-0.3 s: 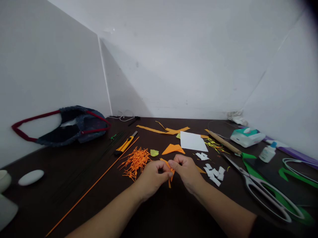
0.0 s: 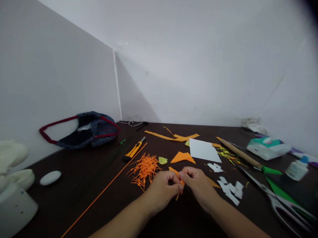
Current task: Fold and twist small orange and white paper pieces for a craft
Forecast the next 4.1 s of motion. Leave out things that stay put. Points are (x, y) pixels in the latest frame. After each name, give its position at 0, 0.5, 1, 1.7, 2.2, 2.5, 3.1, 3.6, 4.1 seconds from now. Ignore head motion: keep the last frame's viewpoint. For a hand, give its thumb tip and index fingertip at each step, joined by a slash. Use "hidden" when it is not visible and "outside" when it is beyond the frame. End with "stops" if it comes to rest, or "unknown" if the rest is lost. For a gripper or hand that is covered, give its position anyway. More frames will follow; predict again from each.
small twisted orange paper strip: (180, 188) (177, 182) (179, 183) (180, 181) (181, 180) (181, 181) (181, 179) (182, 181) (182, 177)
right hand: (179, 170)/(182, 178) (182, 170)/(179, 170) (181, 172)/(184, 178) (184, 174)/(184, 174) (184, 174)/(183, 173) (183, 171)/(188, 176) (188, 168)/(182, 165) (185, 169)/(192, 176) (188, 169)/(183, 166)

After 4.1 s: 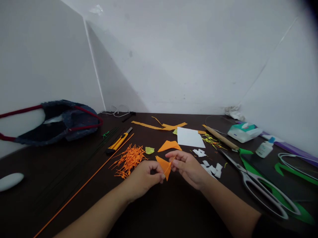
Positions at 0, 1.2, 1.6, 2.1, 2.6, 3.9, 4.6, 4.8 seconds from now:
small twisted orange paper strip: (167, 169) (169, 168) (168, 168) (169, 166) (168, 165) (166, 163) (132, 163) hidden
left hand: (163, 176)/(164, 182) (162, 175)/(163, 180) (161, 174)/(162, 176) (162, 174)/(161, 171) (165, 164)/(167, 177) (162, 161)/(164, 176) (136, 162)/(134, 162) (156, 177)/(159, 168)
right hand: (173, 161)/(169, 158) (172, 157)/(180, 165) (172, 156)/(178, 165) (172, 155)/(178, 163) (171, 156)/(177, 165) (171, 156)/(174, 165) (175, 151)/(175, 159) (170, 149)/(170, 156)

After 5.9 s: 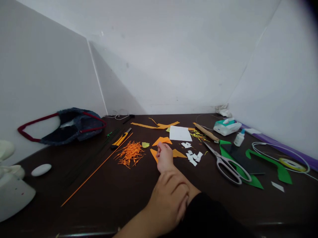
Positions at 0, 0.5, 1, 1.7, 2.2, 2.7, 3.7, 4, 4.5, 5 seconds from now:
dull orange paper triangle: (177, 154) (177, 154) (174, 151) (166, 156) (167, 164) stops
left hand: (183, 192)/(189, 189) (159, 157)/(162, 154) (165, 169)/(168, 158) (163, 156)/(162, 147) (160, 161)/(161, 161) (161, 155)/(163, 155) (158, 150)/(157, 157) (159, 151)/(159, 155) (160, 152)/(161, 153) (159, 150)/(155, 158)
right hand: (158, 144)/(157, 147) (163, 161)/(160, 161) (175, 148)/(175, 148) (169, 155)/(168, 148) (193, 149)/(190, 148) (189, 148)/(188, 148) (186, 141)/(184, 142) (196, 144)/(194, 144) (191, 144)/(189, 144) (191, 141)/(188, 142)

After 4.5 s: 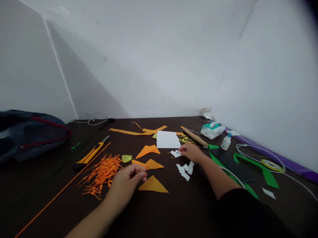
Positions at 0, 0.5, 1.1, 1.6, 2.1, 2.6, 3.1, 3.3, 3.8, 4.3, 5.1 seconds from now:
small white paper piece: hidden (178, 151) (171, 151) (145, 173) (145, 173) (147, 174) (147, 173) (146, 172) (143, 170) (144, 171) (146, 170)
left hand: (146, 172)/(147, 173) (144, 170)/(138, 181) (146, 173)/(148, 176) (147, 172)/(146, 177) (147, 173)/(146, 177) (147, 173)/(146, 180) (148, 175)/(147, 179) (149, 174)/(147, 179) (146, 172)/(145, 177) (145, 172)/(144, 177) (147, 174)/(146, 178)
right hand: (182, 152)/(179, 152) (181, 149)/(178, 150) (172, 151)/(171, 151) (148, 172)/(148, 170) (149, 171)/(149, 164) (147, 172)/(150, 172) (148, 172)/(150, 170) (148, 172)/(149, 172) (148, 176)/(146, 177) (149, 174)/(149, 176) (150, 176)/(149, 177)

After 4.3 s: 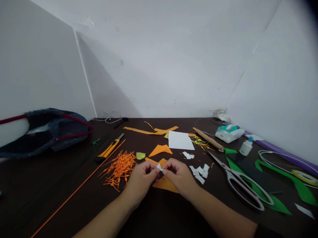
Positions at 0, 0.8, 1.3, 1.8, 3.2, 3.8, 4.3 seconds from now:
small white paper piece: (160, 168) (162, 168) (160, 168) (161, 167) (161, 171) (162, 173) (163, 175)
left hand: (161, 169)/(159, 174) (163, 171)/(162, 175) (161, 171)/(160, 176) (163, 170)/(162, 174) (162, 173)/(161, 177) (160, 175)/(160, 180) (159, 176)/(160, 183)

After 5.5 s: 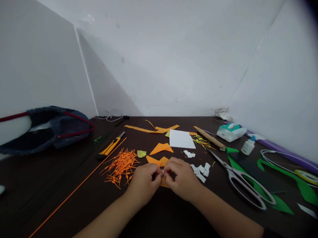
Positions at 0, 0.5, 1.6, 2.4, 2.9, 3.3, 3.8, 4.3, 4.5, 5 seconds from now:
left hand: (159, 175)/(161, 182) (162, 173)/(164, 178) (162, 165)/(162, 173) (165, 174)/(169, 171) (167, 177)/(168, 183) (165, 174)/(169, 180) (165, 171)/(165, 176) (163, 169)/(163, 177) (162, 170)/(164, 175) (159, 173)/(164, 174)
right hand: (170, 174)/(167, 177) (171, 172)/(170, 174) (162, 173)/(160, 172) (167, 167)/(170, 176) (166, 170)/(175, 182) (164, 178)/(172, 179) (164, 175)/(163, 174) (163, 174)/(158, 176) (164, 171)/(162, 177) (181, 149)/(187, 160)

